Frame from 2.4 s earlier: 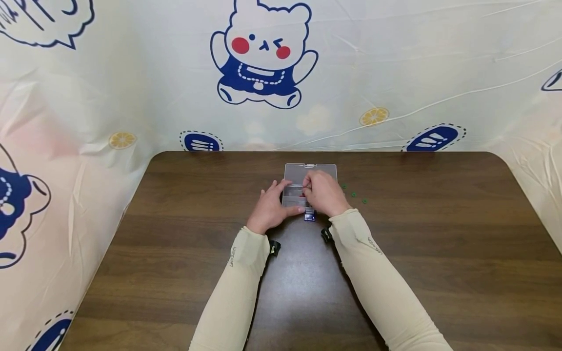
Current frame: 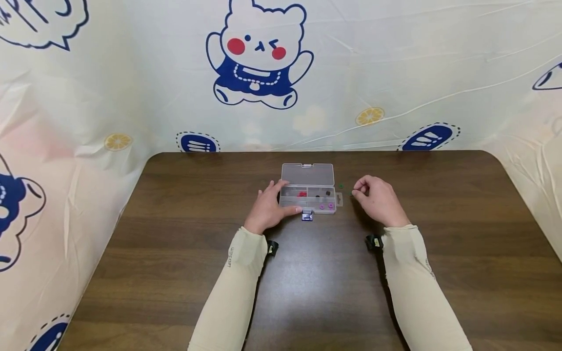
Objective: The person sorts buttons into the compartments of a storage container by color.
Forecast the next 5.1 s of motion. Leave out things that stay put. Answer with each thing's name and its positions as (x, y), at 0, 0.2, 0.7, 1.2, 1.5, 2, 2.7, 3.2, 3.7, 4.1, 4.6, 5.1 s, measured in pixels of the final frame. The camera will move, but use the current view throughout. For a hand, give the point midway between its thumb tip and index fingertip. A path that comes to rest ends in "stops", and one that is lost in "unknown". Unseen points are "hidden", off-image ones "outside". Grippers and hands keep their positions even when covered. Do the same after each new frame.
right hand: (348, 191) (351, 192) (356, 195) (355, 199) (355, 199) (355, 200) (356, 200) (356, 200) (356, 198) (355, 197) (352, 195) (347, 195)

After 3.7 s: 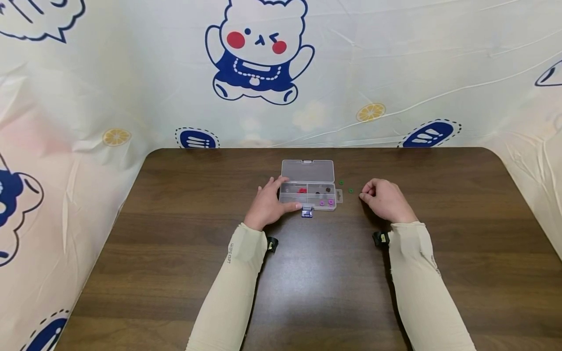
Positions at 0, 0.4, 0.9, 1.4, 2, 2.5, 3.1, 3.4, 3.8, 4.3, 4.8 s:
small green button: (359, 194) (359, 193) (356, 192) (352, 191) (338, 192) (327, 194) (313, 195) (308, 195) (302, 197) (301, 201) (301, 201)
right hand: (356, 195) (356, 194) (352, 192) (348, 192) (333, 193) (322, 194) (306, 196) (300, 196) (295, 196) (294, 196) (300, 192)

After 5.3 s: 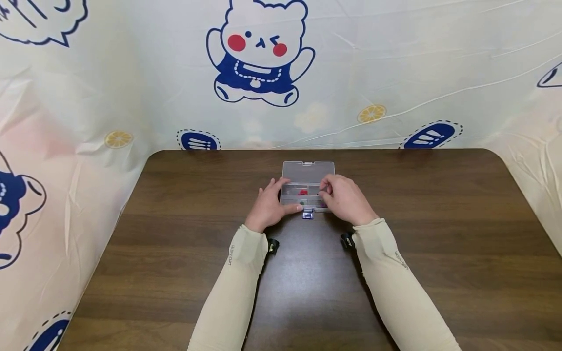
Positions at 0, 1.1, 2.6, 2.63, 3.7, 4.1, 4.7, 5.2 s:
right hand: (313, 192) (335, 188) (345, 191) stops

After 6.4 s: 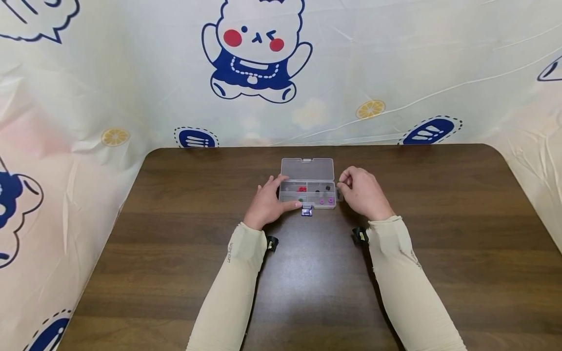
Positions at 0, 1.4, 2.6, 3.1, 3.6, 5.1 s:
small green button: (338, 183) (308, 189) (294, 192) (291, 192) stops
right hand: (334, 183) (302, 191) (286, 193) (283, 192) (283, 192) (314, 183)

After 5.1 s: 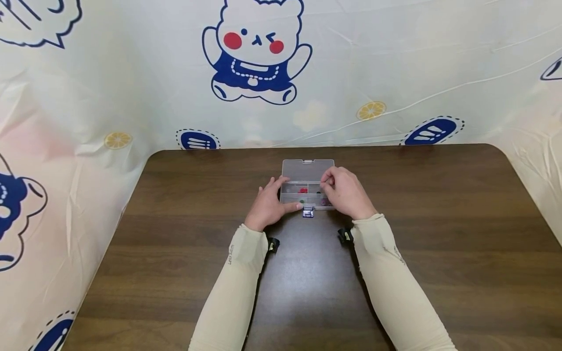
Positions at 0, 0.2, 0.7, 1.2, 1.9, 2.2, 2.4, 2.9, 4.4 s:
right hand: (315, 184) (319, 182) (332, 179) (336, 181) stops

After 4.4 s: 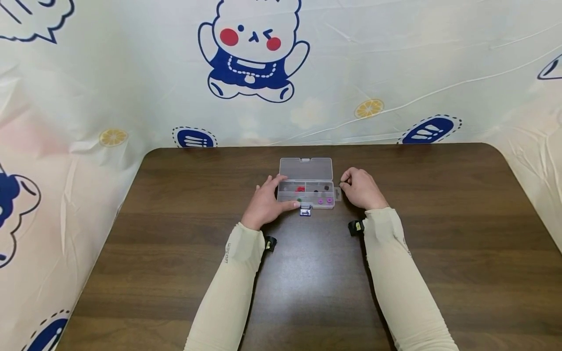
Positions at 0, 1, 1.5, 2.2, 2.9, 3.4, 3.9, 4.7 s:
small green button: (341, 181) (341, 180) (340, 177) (333, 177) (323, 179) (316, 183) (306, 187) (296, 193)
right hand: (335, 183) (336, 181) (335, 177) (328, 176) (317, 180) (309, 184) (300, 188) (290, 193)

